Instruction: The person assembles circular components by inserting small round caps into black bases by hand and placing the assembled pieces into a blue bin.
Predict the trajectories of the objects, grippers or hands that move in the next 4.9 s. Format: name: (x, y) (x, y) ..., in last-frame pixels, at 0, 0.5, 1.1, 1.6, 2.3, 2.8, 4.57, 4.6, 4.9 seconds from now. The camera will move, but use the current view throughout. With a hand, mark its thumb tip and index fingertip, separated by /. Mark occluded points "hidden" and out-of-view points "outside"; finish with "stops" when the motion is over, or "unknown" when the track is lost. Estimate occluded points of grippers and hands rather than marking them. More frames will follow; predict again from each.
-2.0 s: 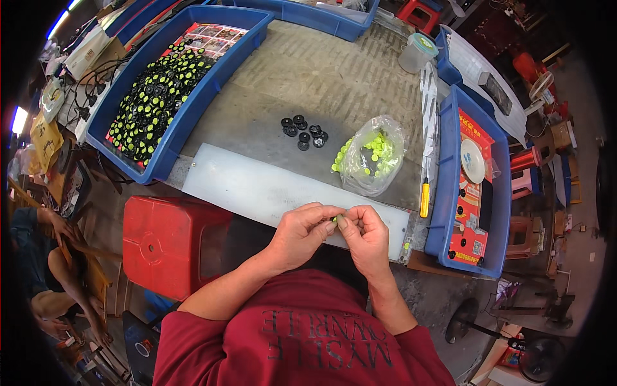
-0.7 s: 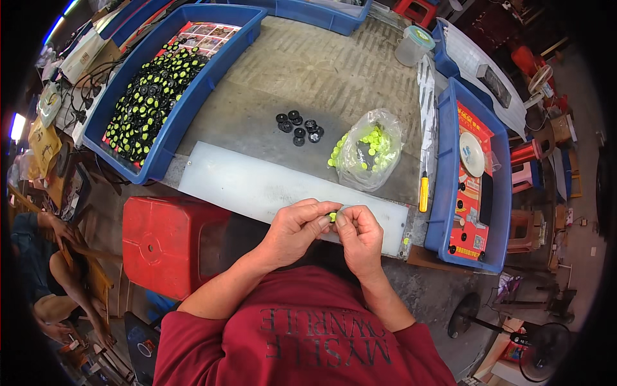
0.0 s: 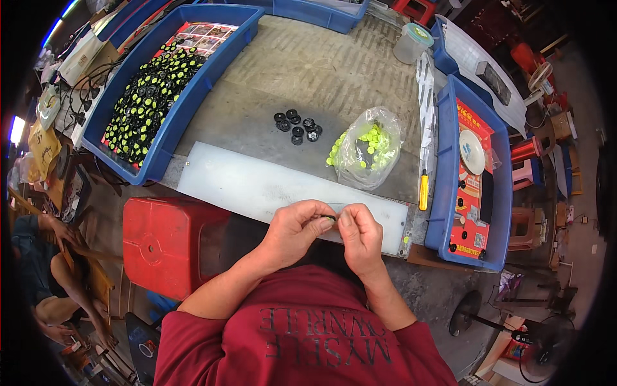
left hand: (329, 221)/(332, 216) (330, 237)/(334, 233) (331, 231)/(330, 234) (335, 230)/(343, 222) (332, 233)/(330, 233) (329, 232)/(331, 232) (338, 229)/(342, 218) stops
right hand: (342, 215)/(343, 220) (321, 224)/(341, 233) (324, 218)/(341, 230) (352, 204)/(343, 220) (323, 218)/(341, 230) (325, 216)/(338, 229) (348, 211)/(341, 219) stops

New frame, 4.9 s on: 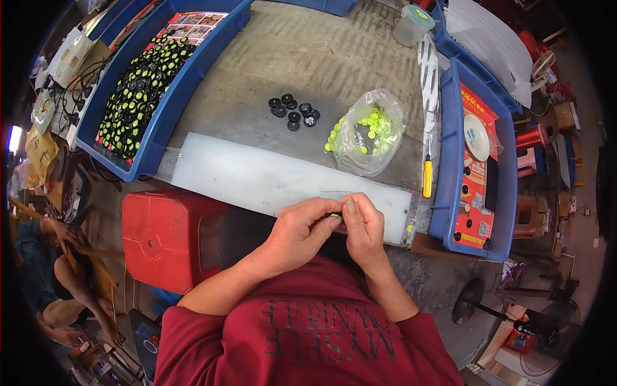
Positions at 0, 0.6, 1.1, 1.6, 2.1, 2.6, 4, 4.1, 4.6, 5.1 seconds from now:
left hand: (339, 219)/(343, 208) (338, 218)/(340, 207) (336, 225)/(335, 221) (335, 219)/(334, 219) (341, 216)/(343, 209) (340, 216)/(340, 215) (330, 198)/(346, 196) (329, 198)/(347, 196) (342, 214)/(346, 209) (342, 233)/(343, 235)
right hand: (348, 200)/(340, 209) (345, 201)/(339, 209) (324, 209)/(342, 220) (325, 205)/(346, 219) (337, 204)/(345, 217) (331, 201)/(348, 220) (347, 202)/(345, 205) (347, 203)/(345, 206) (353, 196)/(348, 205) (328, 221)/(350, 227)

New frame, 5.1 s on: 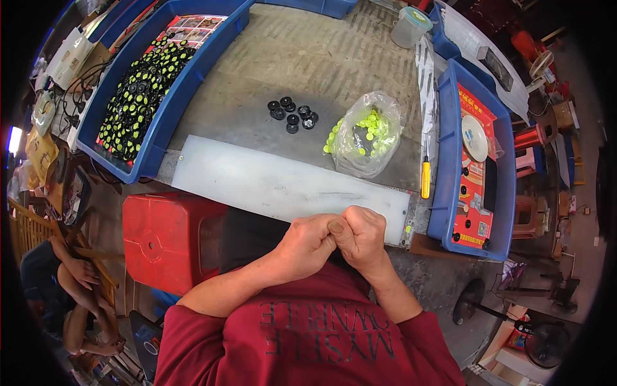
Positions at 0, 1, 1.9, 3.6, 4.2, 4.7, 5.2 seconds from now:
black round base: (280, 115) (280, 115) (278, 115) (327, 209) (331, 195) stops
small green round cap: hidden hidden hidden hidden (354, 186) (337, 199) (335, 199)
left hand: (340, 234)/(342, 236) (171, 113)/(171, 105) (278, 123)/(281, 109) (323, 209)/(329, 202) (328, 196)/(334, 188) (331, 201)/(335, 193) (330, 202)/(336, 194)
right hand: (327, 222)/(348, 228) (360, 201)/(350, 217) (347, 204)/(347, 215) (369, 151)/(373, 148) (359, 182)/(362, 183) (345, 196)/(344, 197) (342, 201)/(346, 200)

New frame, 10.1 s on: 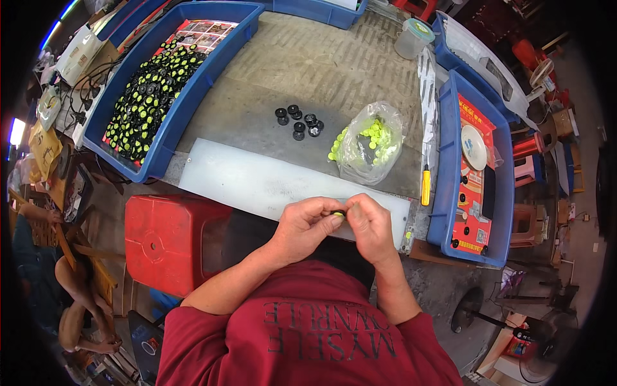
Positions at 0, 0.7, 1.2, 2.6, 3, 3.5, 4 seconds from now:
black round base: (338, 213) (343, 221) (346, 226) (338, 218) (332, 215) (325, 211) hidden
left hand: (339, 217)/(344, 211) (341, 230)/(340, 229) (344, 229)/(348, 224) (342, 224)/(346, 219) (342, 236)/(344, 234) (329, 217)/(334, 212) (144, 100)/(140, 89)
right hand: (349, 205)/(349, 214) (329, 217)/(349, 229) (355, 208)/(349, 227) (349, 212)/(347, 222) (328, 224)/(352, 231) (351, 210)/(354, 219) (347, 207)/(355, 216)

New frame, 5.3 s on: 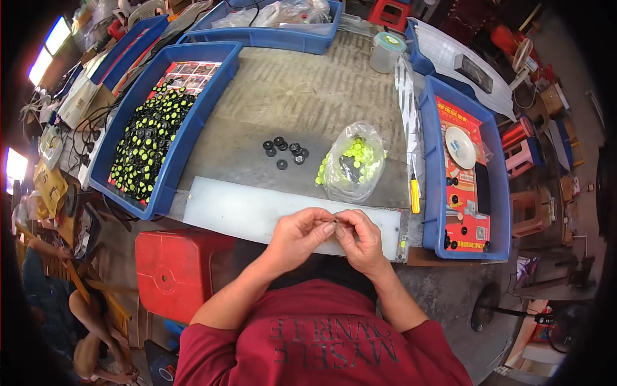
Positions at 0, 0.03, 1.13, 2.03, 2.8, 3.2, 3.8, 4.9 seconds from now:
right hand: (339, 225)/(342, 217) (338, 227)/(341, 217) (363, 165)/(367, 166) (340, 222)/(339, 221) (343, 221)/(340, 221) (343, 221)/(341, 223) stops

